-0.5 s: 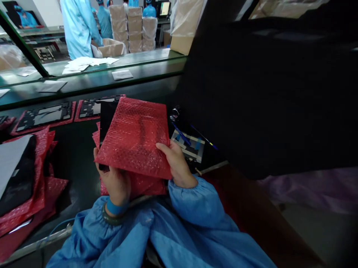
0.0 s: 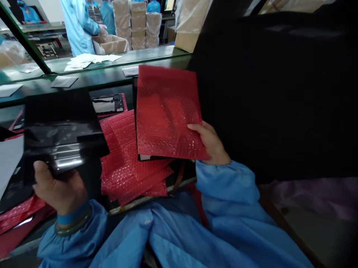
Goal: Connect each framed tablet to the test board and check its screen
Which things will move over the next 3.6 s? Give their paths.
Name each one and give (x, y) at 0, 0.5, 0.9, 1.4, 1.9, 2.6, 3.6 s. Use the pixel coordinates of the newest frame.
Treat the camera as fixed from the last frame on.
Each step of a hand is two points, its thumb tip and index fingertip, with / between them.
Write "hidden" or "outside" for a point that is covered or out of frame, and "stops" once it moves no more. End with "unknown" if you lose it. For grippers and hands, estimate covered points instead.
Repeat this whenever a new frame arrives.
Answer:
red bubble-wrap sleeve: (169, 112) (149, 133) (144, 138) (140, 150) stops
black framed tablet with silver back: (167, 119) (146, 140) (141, 142) hidden hidden hidden hidden
black framed tablet with silver back: (63, 134) (71, 126) (77, 120) (148, 130) (180, 125) (145, 142) (125, 155)
right hand: (185, 126)/(184, 122) (161, 134)/(161, 128) (158, 142)/(156, 135) (179, 117)/(159, 128) (193, 118)/(193, 120) (153, 128)/(154, 128) (176, 142)/(169, 135)

